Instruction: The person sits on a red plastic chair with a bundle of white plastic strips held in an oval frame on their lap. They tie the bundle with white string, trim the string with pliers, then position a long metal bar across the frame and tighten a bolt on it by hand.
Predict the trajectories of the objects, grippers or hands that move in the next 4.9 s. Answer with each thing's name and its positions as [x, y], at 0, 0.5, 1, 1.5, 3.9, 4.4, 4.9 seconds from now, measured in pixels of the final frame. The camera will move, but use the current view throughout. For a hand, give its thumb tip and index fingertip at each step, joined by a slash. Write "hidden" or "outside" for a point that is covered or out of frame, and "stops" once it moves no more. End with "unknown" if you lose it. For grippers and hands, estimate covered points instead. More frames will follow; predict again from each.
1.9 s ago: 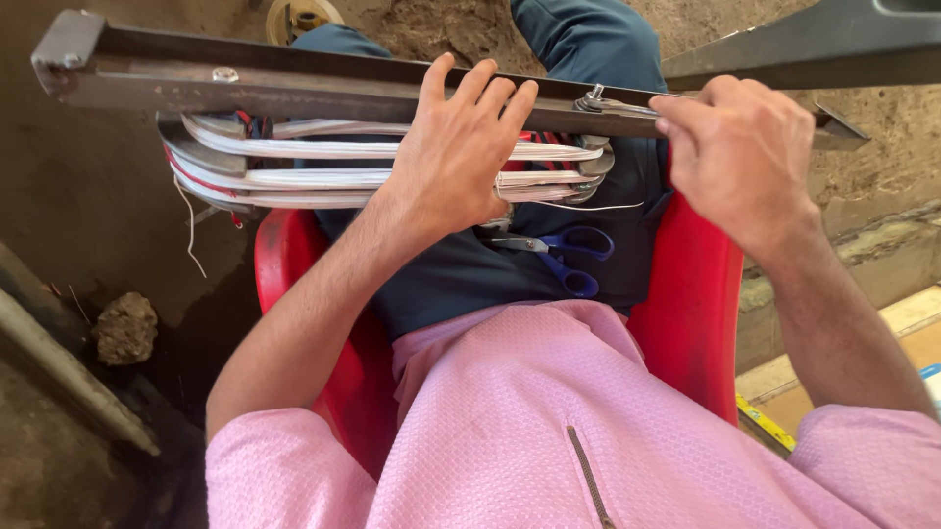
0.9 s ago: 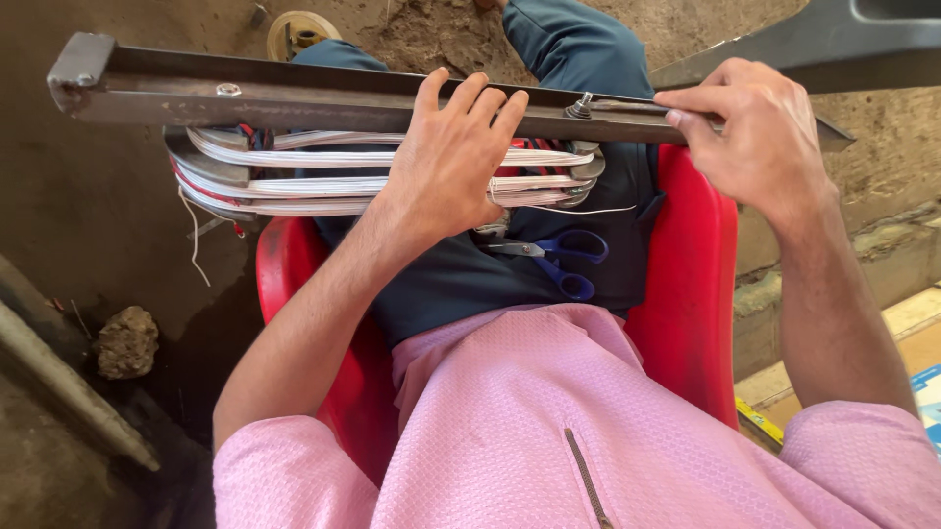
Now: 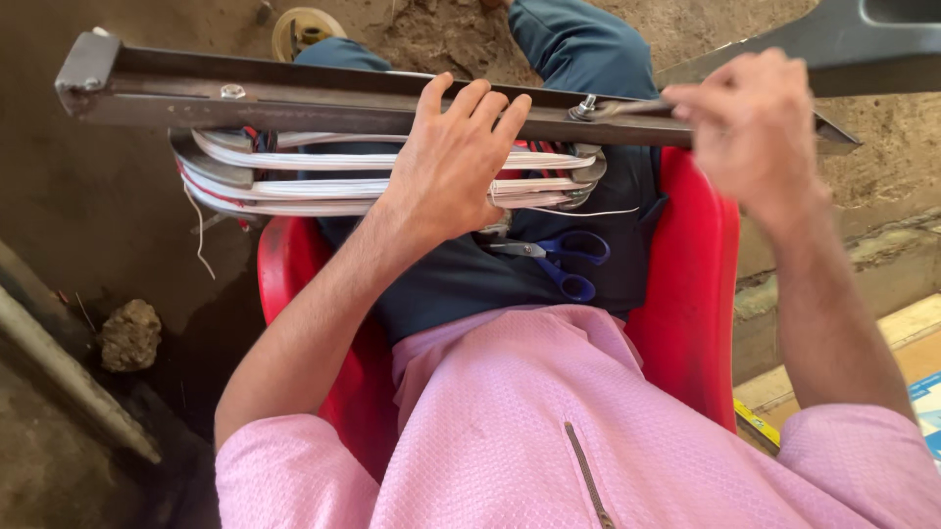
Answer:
long slotted metal bar: [448, 106] [465, 106] [477, 111] [477, 116] [521, 176] [512, 170] [509, 176]
oval frame wound with white strips: [388, 173] [391, 173] [391, 171] [389, 177] [430, 191] [431, 185] [404, 186]
small steel wrench: [632, 107] [631, 106] [632, 108] [622, 129] hidden hidden hidden
left hand: [501, 208]/[521, 95] [494, 207]/[519, 93] [490, 207]/[518, 96] [487, 212]/[516, 100] [532, 144]/[533, 139] [542, 154]/[536, 133] [544, 159]/[527, 141]
right hand: [695, 105]/[677, 102] [656, 112]/[644, 99] [684, 118]/[669, 106] [653, 157]/[644, 143] unknown

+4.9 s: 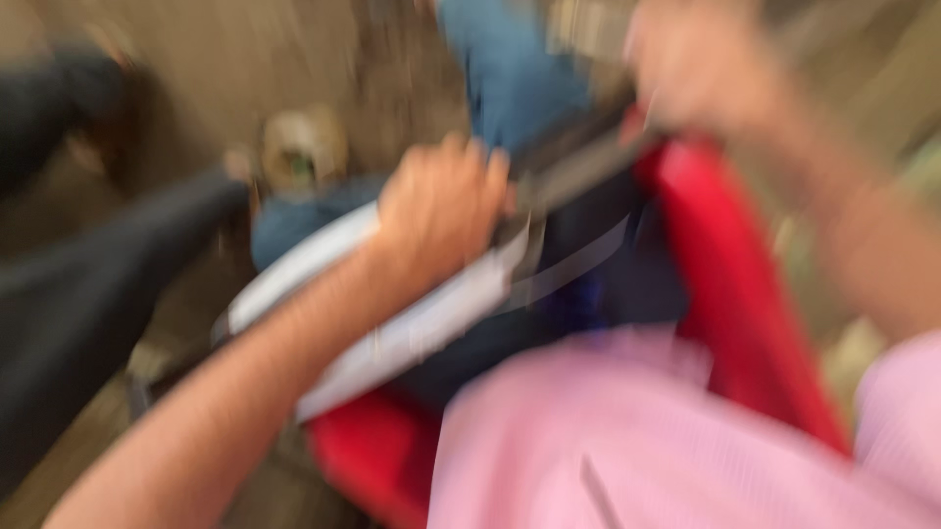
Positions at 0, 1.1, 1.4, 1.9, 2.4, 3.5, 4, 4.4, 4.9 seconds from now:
long slotted metal bar: [478, 235] [488, 153] [490, 157] [495, 166] [493, 177] [472, 165] [484, 155] [458, 175] [455, 179]
oval frame wound with white strips: [379, 301] [389, 253] [384, 266] [395, 274] [391, 275] [371, 266] [399, 239] [404, 255] [385, 264]
left hand: [507, 202]/[483, 189] [504, 161]/[492, 142] [507, 161]/[489, 149] [508, 176]/[495, 159] [500, 175]/[492, 168] [509, 162]/[489, 165] [509, 158]/[491, 159] [520, 159]/[493, 150] [479, 178]/[489, 152]

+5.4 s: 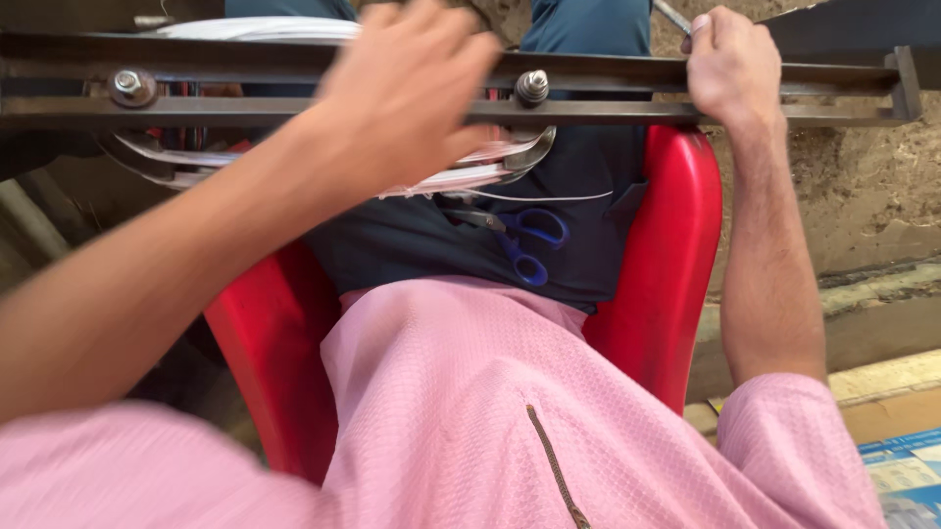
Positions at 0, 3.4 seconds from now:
long slotted metal bar: [441, 88] [502, 80]
oval frame wound with white strips: [324, 125] [367, 77]
left hand: [485, 149]/[460, 67] outside
right hand: [705, 16]/[697, 47] [821, 19]/[799, 37]

